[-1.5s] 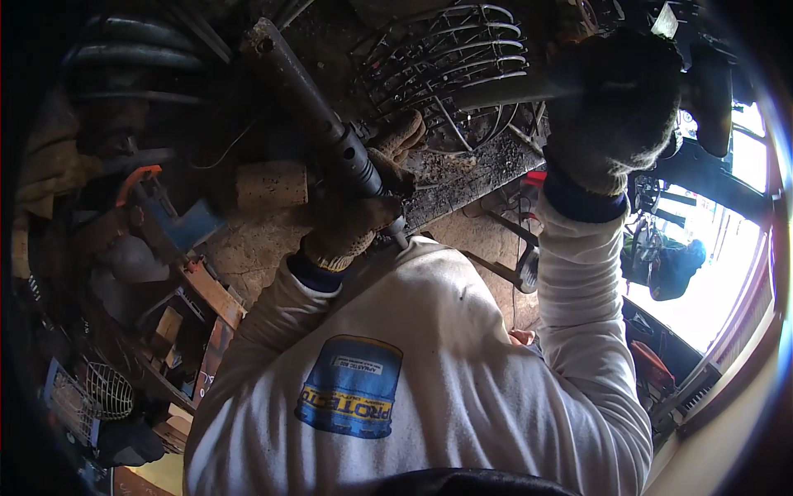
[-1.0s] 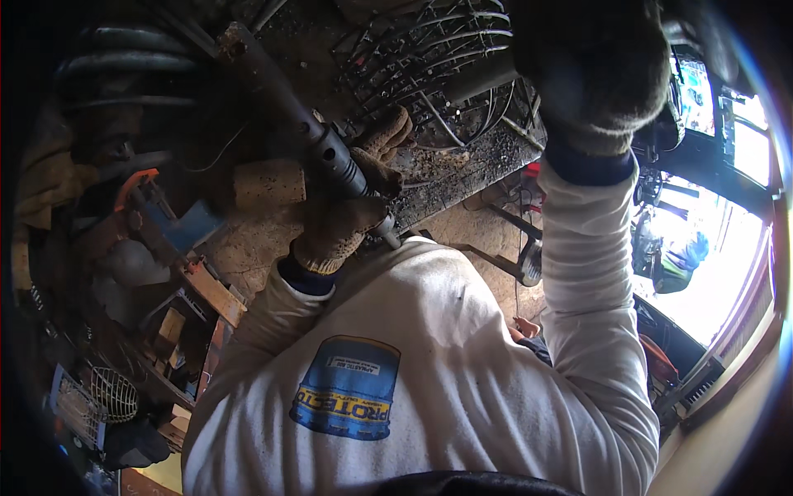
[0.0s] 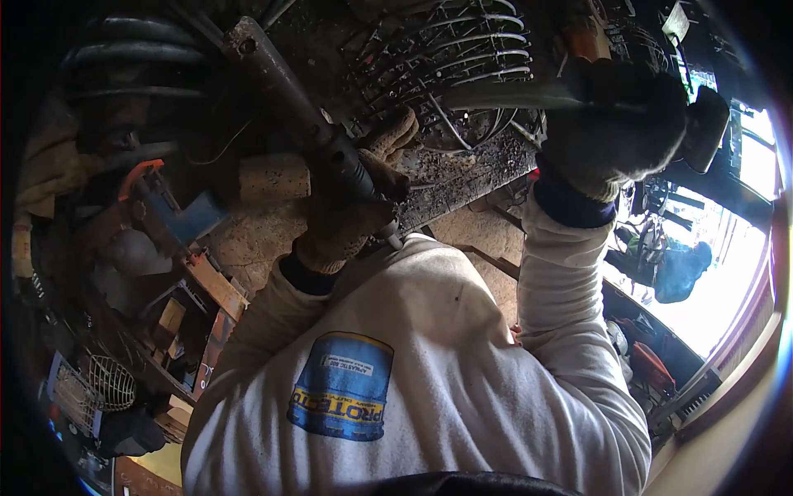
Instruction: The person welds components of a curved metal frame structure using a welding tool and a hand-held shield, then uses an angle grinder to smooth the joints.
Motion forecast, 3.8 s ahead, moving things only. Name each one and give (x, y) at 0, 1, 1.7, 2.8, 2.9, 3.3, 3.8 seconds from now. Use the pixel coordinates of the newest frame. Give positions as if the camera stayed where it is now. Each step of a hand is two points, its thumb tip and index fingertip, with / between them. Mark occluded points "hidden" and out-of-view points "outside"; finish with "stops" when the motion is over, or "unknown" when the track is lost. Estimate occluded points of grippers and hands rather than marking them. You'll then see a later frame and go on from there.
welding electrode holder: (307, 119) (309, 125) (307, 126) (287, 144) (284, 153) (275, 166) (244, 169)
metal-handled hammer: (595, 102) (487, 40) (480, 39) (548, 98) (546, 98) (553, 93) (584, 105)
left hand: (388, 214)/(381, 177) (384, 212)/(378, 174) (382, 213)/(376, 180) (382, 222)/(387, 196) (387, 226)/(383, 201) (352, 254)/(353, 221) (326, 248)/(319, 202)
right hand: (667, 97)/(628, 80) outside outside (538, 94)/(552, 76) (535, 97)/(547, 75) (554, 90)/(559, 71) (394, 164)/(397, 121)

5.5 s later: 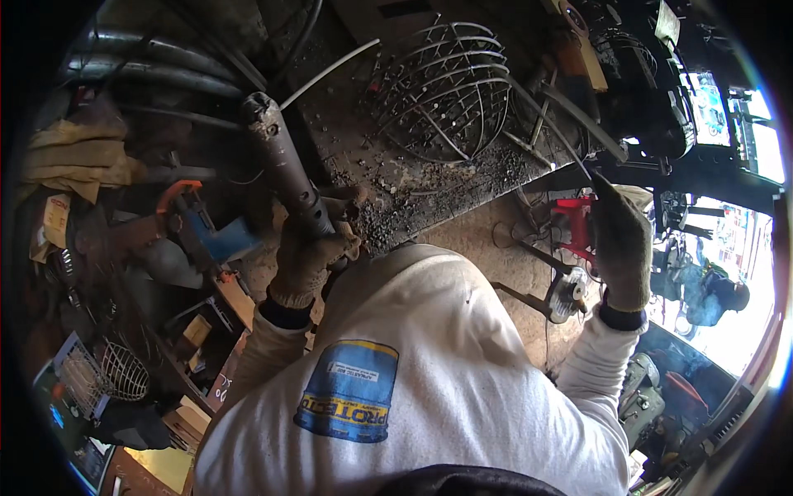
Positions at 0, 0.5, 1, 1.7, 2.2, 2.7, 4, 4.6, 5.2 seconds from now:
welding electrode holder: (289, 174) (273, 173) (272, 170) (310, 114) (384, 104) (389, 111) (387, 111) (278, 147) (302, 127)
thin metal rod: (555, 130) (514, 125) (472, 132) (477, 126) (469, 139) stops
left hand: (343, 240)/(344, 212) (324, 236)/(331, 197) (323, 232)/(326, 200) (355, 198)/(355, 133) (386, 183)/(389, 152) (384, 192)/(385, 160) (380, 198)/(382, 171) (299, 228)/(309, 200) (333, 204)/(338, 171)
right hand: (598, 206)/(594, 171) (591, 193)/(575, 161) (530, 215)/(516, 170) (553, 211)/(533, 159) (531, 234)/(512, 181) (510, 237)/(504, 182) stops

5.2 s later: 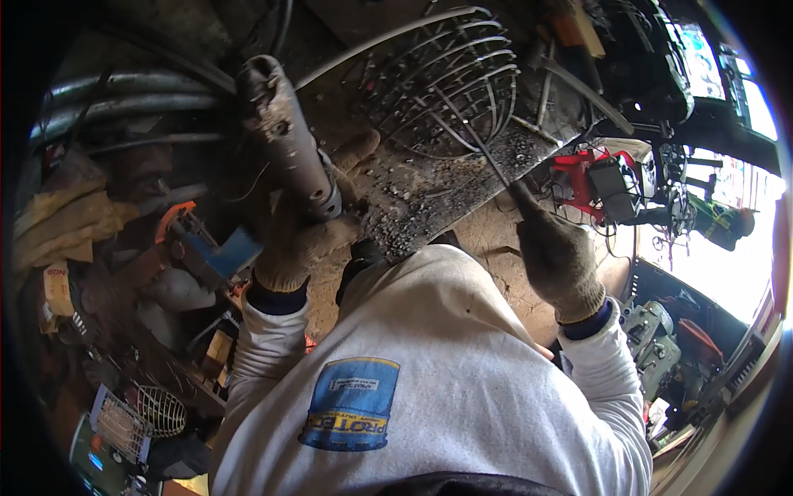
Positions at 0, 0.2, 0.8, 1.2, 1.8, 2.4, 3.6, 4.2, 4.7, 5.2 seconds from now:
welding electrode holder: (295, 149) (342, 120) (244, 173) (191, 229) (212, 207) (212, 190) (207, 203) (212, 200) (205, 206) (214, 196)
metal-handled hammer: (580, 87) (580, 87) (580, 87) (566, 76) (549, 49) (477, 64) (430, 95) (375, 24) outside (436, 76)
thin metal rod: (476, 139) (468, 136) (343, 171) (360, 231) (365, 215) (347, 216) (338, 222) (343, 217) (333, 220) (343, 218)
left hand: (346, 225)/(344, 189) (369, 211)/(368, 173) (298, 196)/(325, 146) (264, 241)/(251, 188) (292, 220)/(276, 183) (286, 218)/(280, 179) (281, 223)/(279, 192) (286, 218)/(265, 192) (277, 225)/(259, 192) (285, 218)/(281, 188)
right hand: (525, 228)/(518, 182) (524, 232)/(516, 183) (456, 231)/(432, 196) (562, 82)/(569, 60) (564, 73)/(554, 31) (528, 73)/(483, 36) (480, 60)/(434, 42) outside (546, 22)/outside (502, 62)/(446, 37)

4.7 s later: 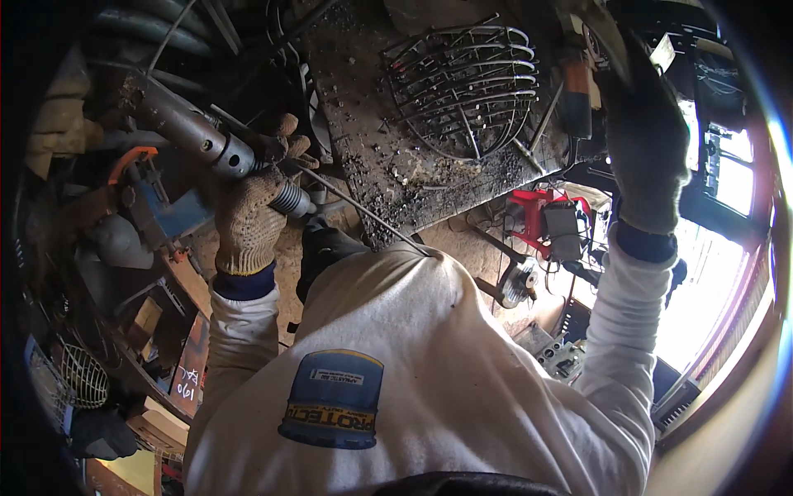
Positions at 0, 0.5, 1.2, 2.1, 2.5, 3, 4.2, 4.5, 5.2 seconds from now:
welding electrode holder: (196, 130) (206, 124) (198, 130) (289, 63) (336, 77) (389, 84) (406, 94) (411, 86) (250, 154)
metal-handled hammer: (605, 31) (495, 77) (596, 76) (561, 153) stops
thin metal rod: (328, 186) (336, 188) (328, 185) (381, 168) (540, 174) (514, 138) (497, 137) stops
left hand: (268, 174)/(258, 134) (275, 171)/(278, 139) (268, 175)/(264, 127) (358, 156)/(371, 135) (361, 166)/(370, 124) (385, 171)/(400, 126) (383, 181)/(394, 150) (400, 177)/(404, 146) (301, 243)/(294, 210)
right hand: (594, 71)/(593, 29) (544, 87)/(511, 50) (592, 106)/(595, 81) (413, 224)/(408, 195) (562, 223)/(561, 197) (571, 213)/(559, 174) (545, 222)/(536, 183) (533, 223)/(529, 183) (530, 219)/(525, 181)

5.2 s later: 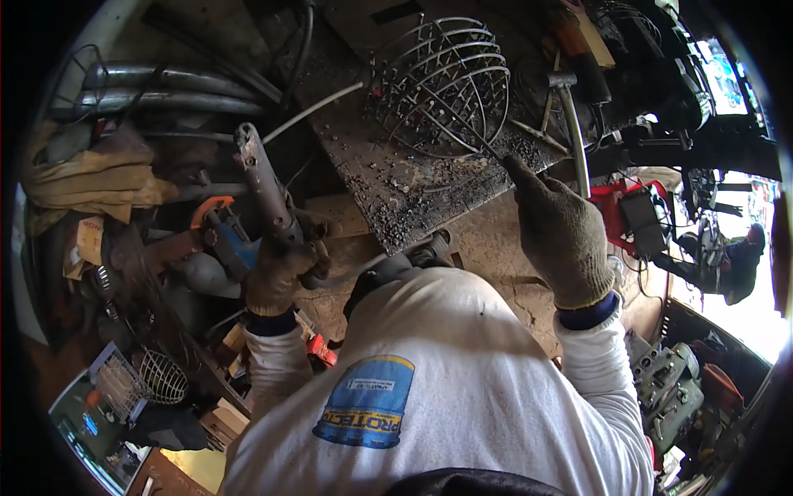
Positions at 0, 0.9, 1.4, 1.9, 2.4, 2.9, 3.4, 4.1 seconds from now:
welding electrode holder: (268, 192) (275, 168) (307, 155) (319, 146) (322, 148) (322, 150) (309, 149) (330, 152)
thin metal rod: (468, 126) (471, 135) (477, 133) (475, 130) (475, 131) (482, 139) (477, 137) (474, 129)
left hand: (315, 253)/(312, 229) (280, 226)/(298, 206) (311, 210)/(309, 204) (324, 199)/(319, 191) (326, 200)/(320, 187) (323, 201)/(324, 182) (306, 191)/(293, 171) (329, 200)/(318, 190)
right hand: (532, 197)/(511, 158) (532, 209)/(521, 168) (541, 208)/(526, 169) (540, 207)/(524, 167) (539, 205)/(522, 167) (534, 204)/(528, 182) (540, 207)/(526, 171) (535, 202)/(521, 167)

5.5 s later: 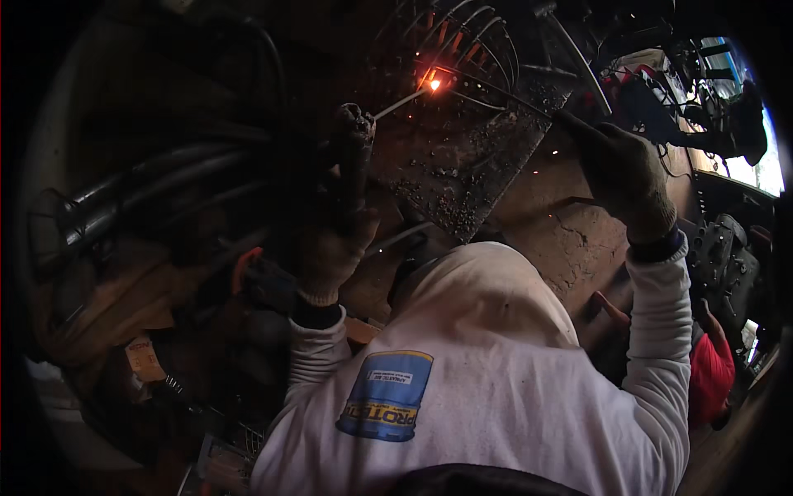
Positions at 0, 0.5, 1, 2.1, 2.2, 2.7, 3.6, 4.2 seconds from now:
welding electrode holder: (353, 167) (357, 166) (362, 163) (302, 203) (299, 207) (307, 207) (310, 202) (289, 195)
thin metal rod: (498, 91) (497, 92) hidden (511, 89) (520, 96) (482, 139) (473, 136) (582, 98)
left hand: (373, 208)/(364, 186) (376, 213)/(346, 198) (382, 221)/(357, 188) (344, 238)/(336, 230) (343, 240)/(333, 236) (350, 244)/(338, 238) (350, 242)/(335, 230) (350, 241)/(337, 227)
right hand: (584, 143)/(559, 112) (581, 147)/(559, 115) (585, 150)/(567, 126) (593, 146)/(566, 113) (607, 161)/(584, 133) (565, 214)/(548, 179) (556, 214)/(536, 170) (609, 187)/(600, 156)

